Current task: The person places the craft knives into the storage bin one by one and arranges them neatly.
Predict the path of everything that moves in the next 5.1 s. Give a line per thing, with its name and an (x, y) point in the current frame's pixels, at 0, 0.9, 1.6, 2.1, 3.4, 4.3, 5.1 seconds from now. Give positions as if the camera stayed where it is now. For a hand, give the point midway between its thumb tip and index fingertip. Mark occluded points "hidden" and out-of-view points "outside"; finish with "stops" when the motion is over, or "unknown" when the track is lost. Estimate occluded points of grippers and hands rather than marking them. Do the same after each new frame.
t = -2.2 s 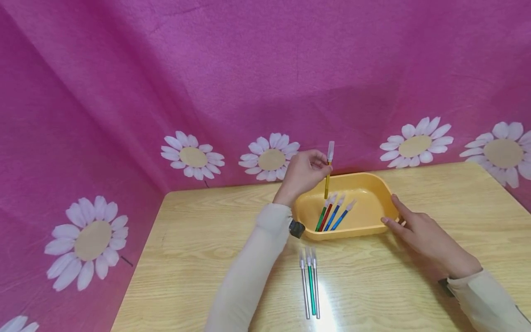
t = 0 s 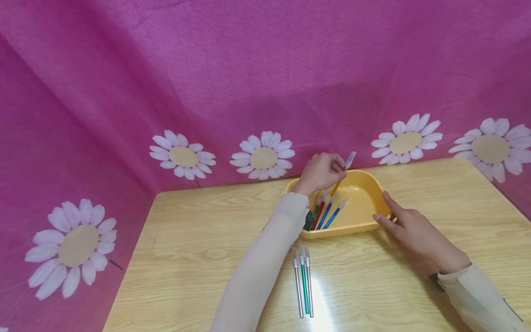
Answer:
yellow craft knife: (341, 177) (330, 205) (332, 212) stops
left hand: (345, 173) (331, 198) (329, 196) (336, 183) (313, 193) (298, 209) (290, 228)

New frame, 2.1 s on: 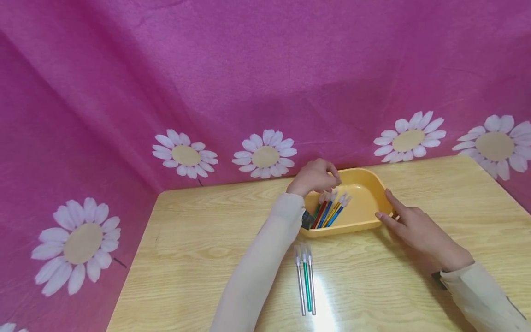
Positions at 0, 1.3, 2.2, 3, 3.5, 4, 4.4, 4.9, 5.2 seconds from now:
silver craft knife: (300, 282) (300, 282) (300, 282) (300, 282) (300, 282) (300, 282) (301, 282) (297, 280) (290, 276)
left hand: (338, 182) (315, 191) (300, 207) (292, 226) (296, 241) (300, 256) (298, 264) (295, 263) (292, 261)

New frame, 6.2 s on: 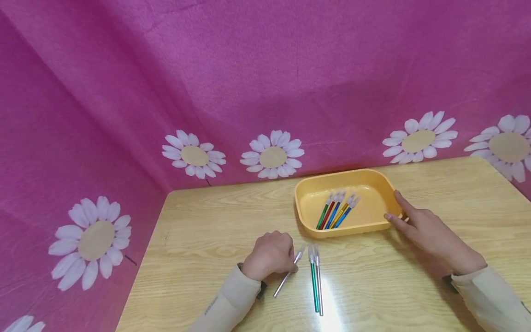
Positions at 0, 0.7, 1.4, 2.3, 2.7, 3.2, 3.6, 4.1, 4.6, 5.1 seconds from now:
silver craft knife: (290, 272) (289, 267) (289, 263) (291, 255) (293, 250) (296, 241) (296, 234) (301, 222) (304, 209) (311, 196)
left hand: (293, 263) (290, 261) (291, 259) (294, 250) (297, 244) (299, 236) (300, 229) (305, 216) (307, 203) (313, 193)

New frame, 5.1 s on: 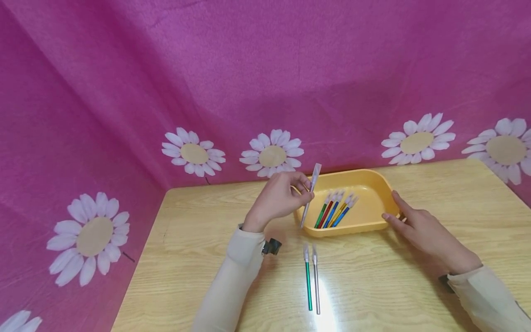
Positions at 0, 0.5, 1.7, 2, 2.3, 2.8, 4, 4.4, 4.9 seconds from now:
silver craft knife: (310, 196) (313, 189) (327, 172) (330, 170) (335, 171) (339, 173) (342, 193) (337, 201) (338, 209)
left hand: (312, 192) (315, 185) (329, 170) (332, 168) (337, 169) (341, 170) (343, 193) (337, 199) (341, 199)

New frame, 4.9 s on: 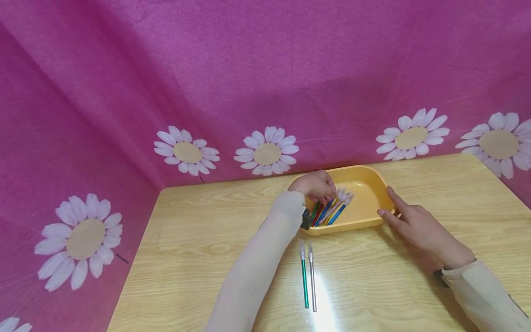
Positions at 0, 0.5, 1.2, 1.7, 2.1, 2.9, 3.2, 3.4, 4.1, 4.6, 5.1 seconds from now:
left hand: (336, 196) (338, 191) (343, 177) (340, 181) (331, 193) (314, 215) (312, 221) (310, 226) (302, 247) (302, 259) (300, 257)

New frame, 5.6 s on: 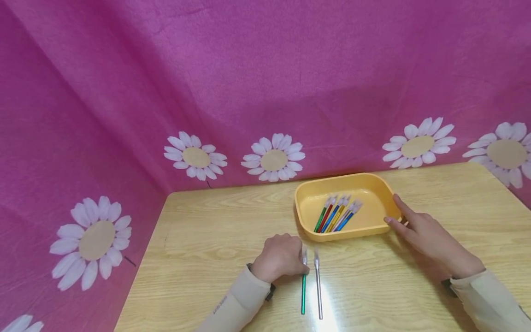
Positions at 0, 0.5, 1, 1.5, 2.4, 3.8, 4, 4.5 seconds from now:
green craft knife: (304, 281) (295, 274) (290, 272) (288, 271) (290, 267) (303, 238) (304, 228) (309, 211)
left hand: (303, 265) (300, 266) (293, 262) (290, 260) (292, 260) (307, 233) (309, 225) (314, 207)

